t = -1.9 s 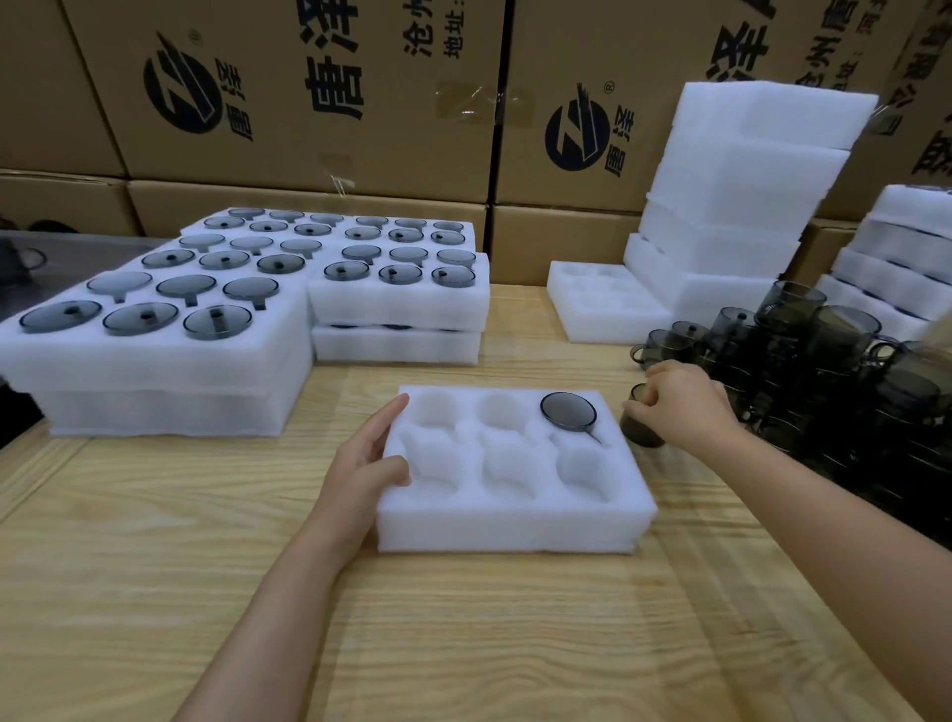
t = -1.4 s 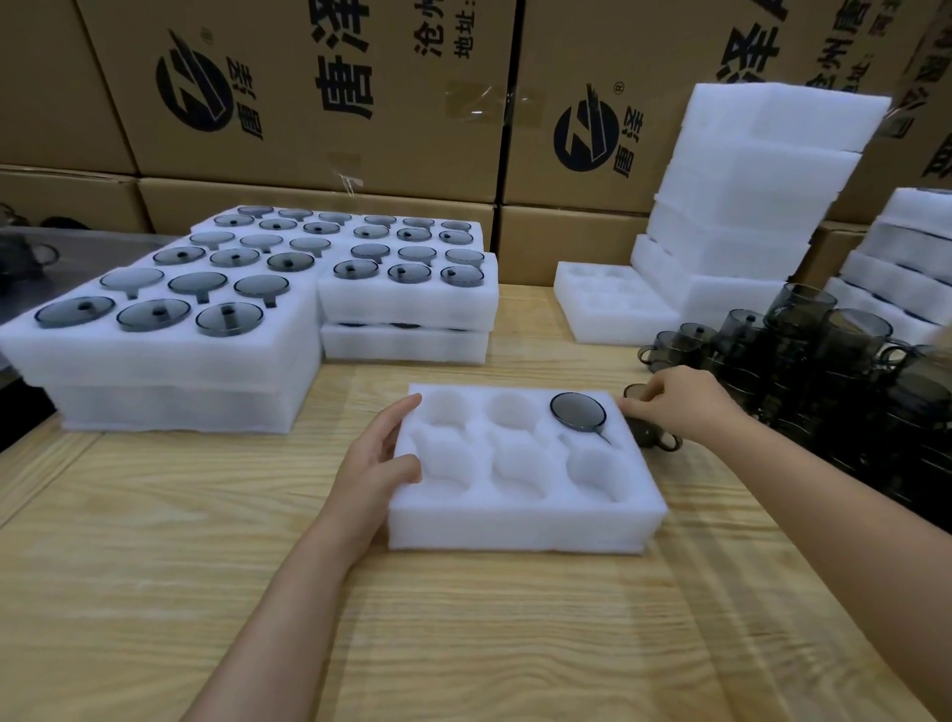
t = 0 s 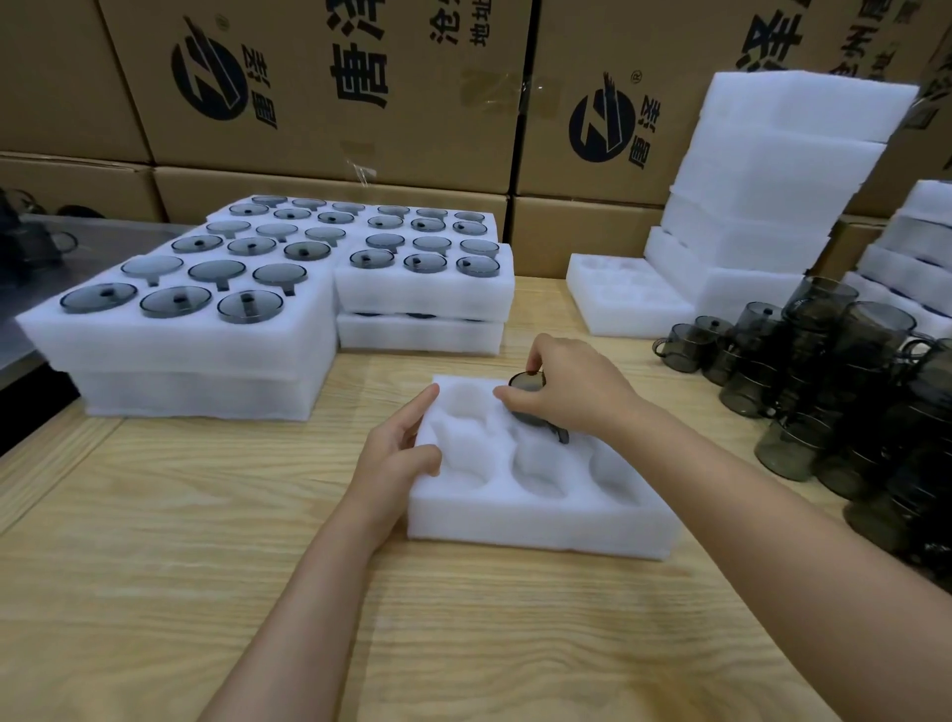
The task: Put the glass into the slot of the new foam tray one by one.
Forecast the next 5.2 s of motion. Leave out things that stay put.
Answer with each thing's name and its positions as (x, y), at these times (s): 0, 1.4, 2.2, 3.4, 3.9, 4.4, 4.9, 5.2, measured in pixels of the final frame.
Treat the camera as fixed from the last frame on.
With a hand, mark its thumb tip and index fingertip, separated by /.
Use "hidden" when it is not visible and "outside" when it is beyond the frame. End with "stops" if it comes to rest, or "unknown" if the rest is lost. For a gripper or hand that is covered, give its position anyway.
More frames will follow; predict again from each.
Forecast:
smoked glass mug: (791, 447) (774, 441) (692, 427) (467, 377) (458, 392) (464, 398) (470, 404) (470, 404)
left hand: (433, 473)/(442, 391) (443, 446)/(447, 395) (432, 445)/(444, 398) (436, 461)/(437, 382) (434, 461)/(439, 384) (440, 458)/(447, 390) (433, 461)/(437, 386) (429, 464)/(438, 389)
right hand: (495, 384)/(534, 372) (750, 447)/(790, 422) (692, 442)/(694, 441) (435, 343)/(475, 344) (426, 388)/(471, 372) (411, 380)/(432, 360) (662, 343)/(665, 337) (706, 396)/(728, 378)

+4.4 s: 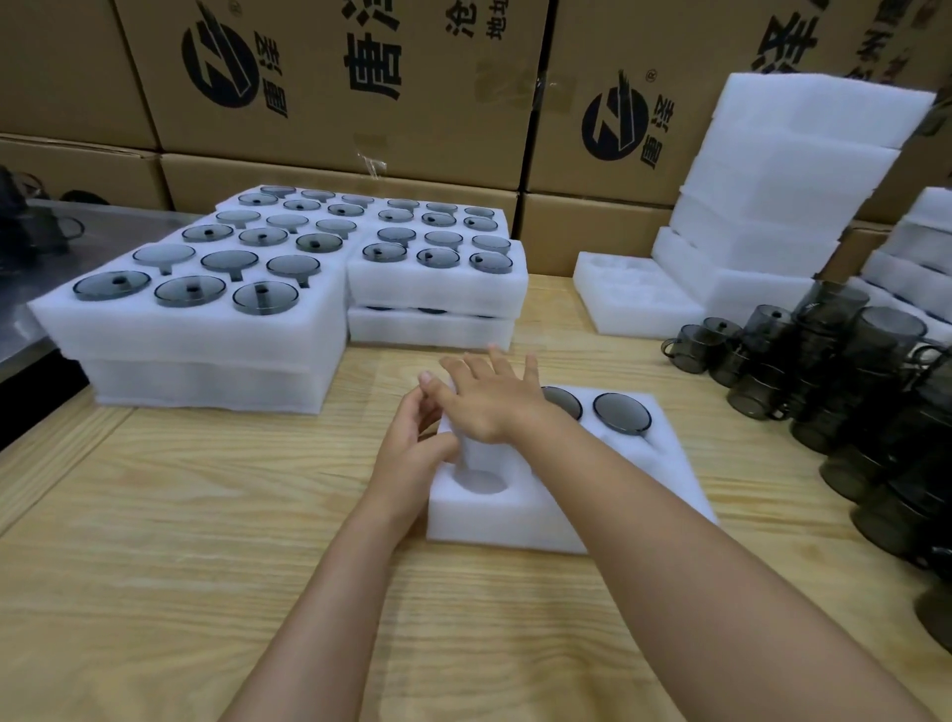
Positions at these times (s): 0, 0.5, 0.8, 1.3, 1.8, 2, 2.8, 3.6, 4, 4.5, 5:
smoked glass mug: (757, 392) (757, 392) (755, 381) (715, 431) (737, 463) (738, 458) (657, 457) (662, 470) (652, 486) (657, 480) (655, 473)
left hand: (455, 455)/(460, 387) (448, 458)/(451, 382) (444, 460)/(452, 385) (445, 460)/(452, 386) (445, 458)/(454, 387) (445, 459)/(453, 386) (449, 457)/(463, 390) (484, 415)/(487, 350) (630, 394)/(617, 395) (617, 407)/(588, 374) (686, 481)/(671, 450)
right hand: (424, 376)/(444, 356) (673, 344)/(676, 338) (714, 398)/(736, 380) (693, 432)/(709, 446) (709, 462)/(726, 442) (702, 461)/(731, 426) (604, 464)/(622, 417) (624, 464)/(607, 419) (635, 396)/(647, 382) (638, 407)/(639, 382) (629, 426)/(623, 393)

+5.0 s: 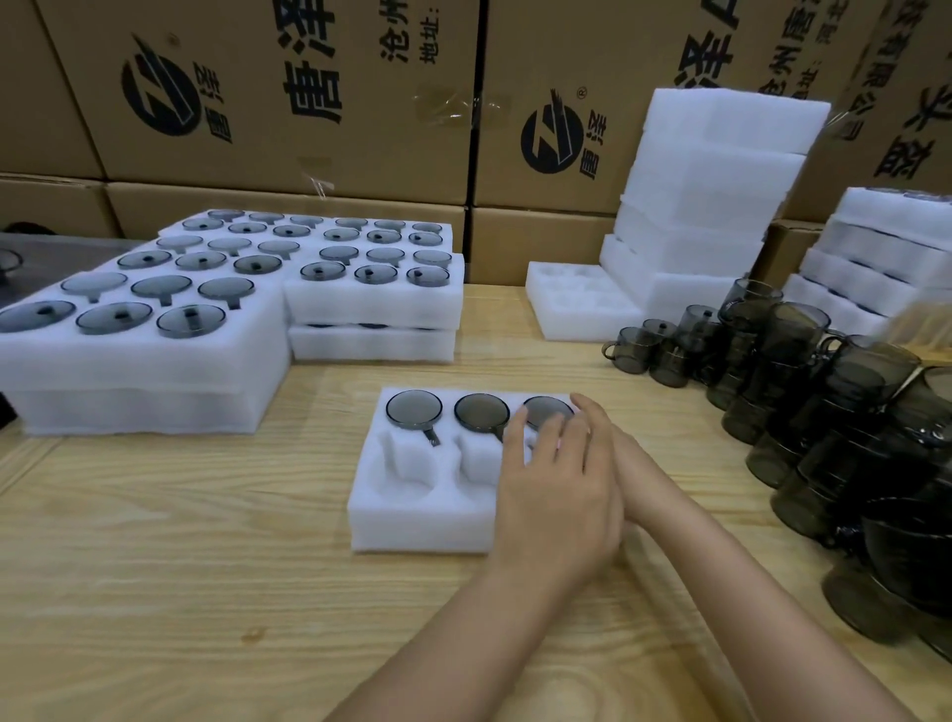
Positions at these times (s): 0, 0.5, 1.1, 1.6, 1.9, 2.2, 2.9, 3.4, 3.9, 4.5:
smoked glass mug: (632, 350) (627, 347) (621, 391) (637, 450) (632, 444) (638, 452) (486, 453) (487, 454) (486, 459) (488, 481)
left hand: (596, 477)/(590, 448) (593, 542)/(630, 516) (605, 544)/(606, 490) (315, 389)/(311, 364) (389, 410)/(378, 380) (396, 424)/(385, 384) (392, 422)/(386, 382) (392, 422)/(387, 382) (371, 382)/(376, 346) (460, 404)/(443, 385)
right hand: (556, 427)/(552, 396) (628, 364)/(638, 331) (623, 374)/(621, 378) (631, 457)/(639, 450) (634, 456)/(632, 454) (625, 450)/(630, 461) (465, 442)/(486, 409) (453, 456)/(476, 412) (489, 346)/(492, 383) (480, 406)/(498, 377)

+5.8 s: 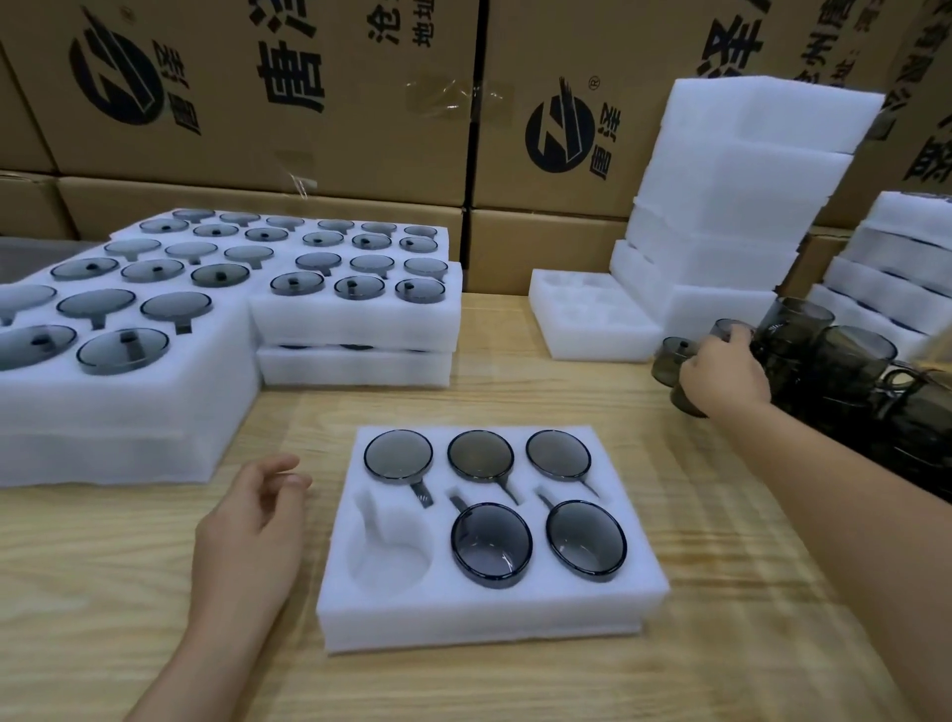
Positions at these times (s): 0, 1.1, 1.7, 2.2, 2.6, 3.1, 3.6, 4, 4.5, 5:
white foam tray: (488, 536) (491, 537) (489, 548) (495, 537) (495, 534) (492, 536) (467, 513) (359, 447) (338, 422) (338, 422)
smoked glass mug: (480, 456) (480, 456) (480, 456) (480, 456) (480, 456) (480, 456) (458, 444) (361, 391) (348, 370) (351, 370)
smoked glass mug: (399, 456) (399, 456) (399, 456) (399, 456) (399, 456) (399, 456) (380, 441) (290, 390) (281, 367) (283, 369)
smoked glass mug: (585, 537) (585, 537) (585, 537) (585, 537) (585, 537) (585, 537) (548, 519) (433, 446) (411, 421) (411, 420)
smoked glass mug: (491, 542) (491, 542) (491, 542) (491, 542) (491, 542) (478, 532) (467, 523) (353, 449) (335, 420) (334, 421)
smoked glass mug: (730, 336) (460, 459) (373, 536) (389, 525) (368, 547) (390, 538) (372, 513) (263, 445) (250, 418) (254, 419)
left hand: (288, 478)/(300, 462) (344, 471)/(366, 447) (364, 487)/(402, 439) (359, 506)/(405, 461) (343, 494)/(371, 424) (342, 475)/(360, 429) (469, 594)/(435, 519) (349, 508)/(333, 449) (300, 480)/(300, 409) (474, 524)/(478, 450)
right hand: (706, 362)/(715, 353) (468, 465)/(463, 466) (375, 536)/(371, 521) (376, 558)/(384, 554) (347, 448)/(372, 400) (420, 449)/(422, 411) (575, 471)/(580, 466) (449, 488)/(454, 419) (413, 462)/(437, 388) (522, 409)/(535, 379)

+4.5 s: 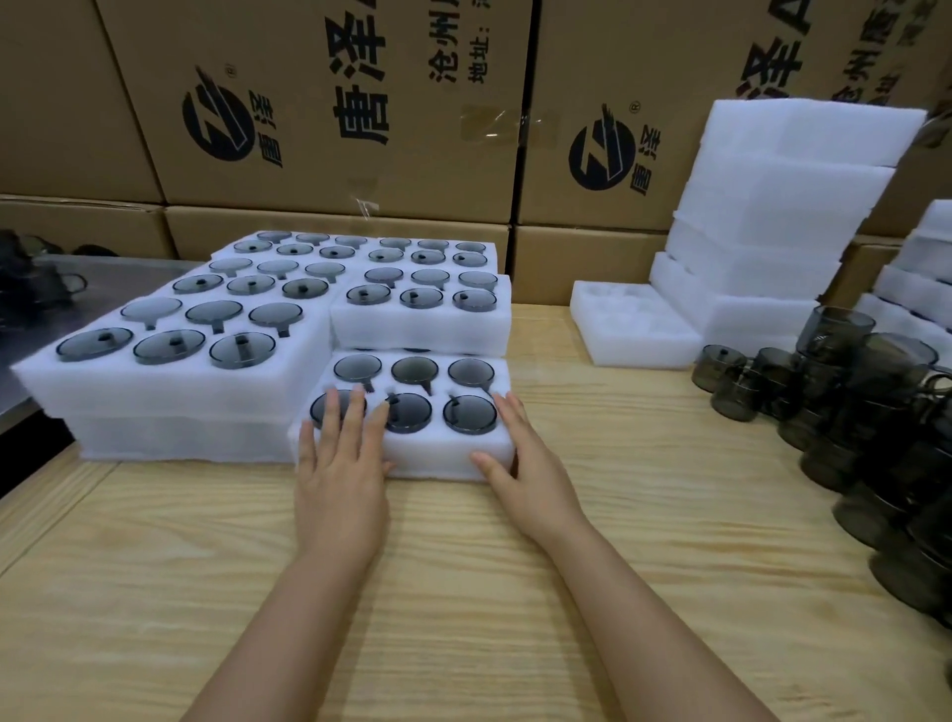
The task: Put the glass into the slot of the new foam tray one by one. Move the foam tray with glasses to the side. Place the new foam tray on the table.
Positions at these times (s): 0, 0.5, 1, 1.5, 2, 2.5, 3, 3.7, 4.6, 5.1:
white foam tray: (632, 322) (632, 322) (630, 314) (627, 355) (656, 483) (660, 532) (571, 558) (565, 552) (569, 560) (575, 560)
smoked glass mug: (835, 335) (835, 335) (835, 335) (835, 335) (835, 335) (835, 335) (835, 335) (835, 335) (802, 335) (687, 354)
left hand: (375, 464)/(375, 402) (527, 508)/(530, 442) (525, 481)/(529, 499) (514, 510)/(526, 486) (522, 539)/(519, 478) (410, 492)/(426, 478) (465, 535)/(460, 464) (449, 535)/(458, 471) (447, 540)/(463, 476) (456, 542)/(466, 471)
right hand: (472, 451)/(493, 386) (568, 408)/(580, 382) (597, 355)/(624, 320) (586, 422)/(602, 385) (635, 530)/(679, 544) (799, 565)/(800, 517) (687, 559)/(673, 504) (748, 354)/(747, 357) (809, 328)/(810, 332) (701, 351)/(719, 317)

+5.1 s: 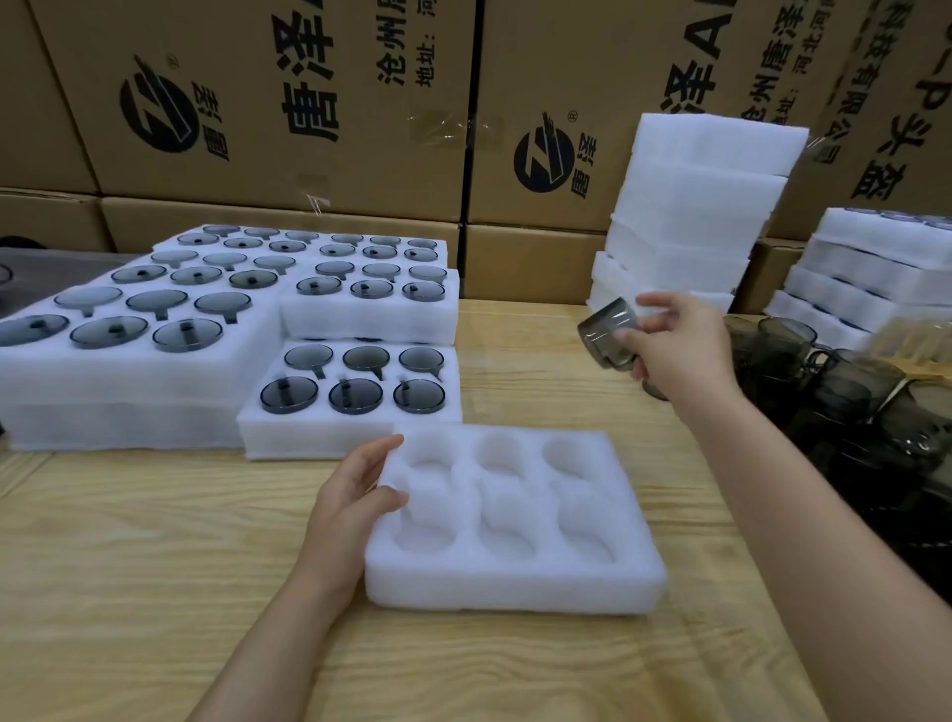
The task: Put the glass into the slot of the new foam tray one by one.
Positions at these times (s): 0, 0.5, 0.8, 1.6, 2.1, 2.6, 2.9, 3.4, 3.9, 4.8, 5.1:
white foam tray: (510, 517) (510, 516) (509, 516) (509, 515) (512, 517) (531, 528) (531, 528) (531, 528) (531, 528) (532, 525) (533, 520)
smoked glass mug: (610, 333) (579, 442) (571, 444) (581, 472) (568, 445) (596, 455) (595, 460) (585, 453) stops
smoked glass mug: (779, 345) (779, 345) (779, 345) (779, 345) (779, 345) (779, 345) (779, 345) (779, 345) (771, 348) (603, 361) (521, 434)
left hand: (401, 507)/(412, 443) (403, 503)/(412, 442) (403, 502)/(412, 441) (403, 502)/(412, 441) (403, 505)/(412, 443) (602, 466)/(589, 411) (603, 480)/(585, 416) (347, 442)/(373, 442) (340, 454)/(367, 450) (389, 448)/(405, 449) (424, 483)/(421, 443)
right hand: (622, 330)/(636, 300) (590, 441)/(577, 426) (582, 447)/(572, 446) (516, 429)/(530, 429) (532, 463)/(562, 427) (577, 410)/(556, 418) (581, 420)/(556, 417) (675, 340)/(674, 332) (777, 357)/(785, 352) (573, 337)/(613, 333) (484, 410)/(510, 404)

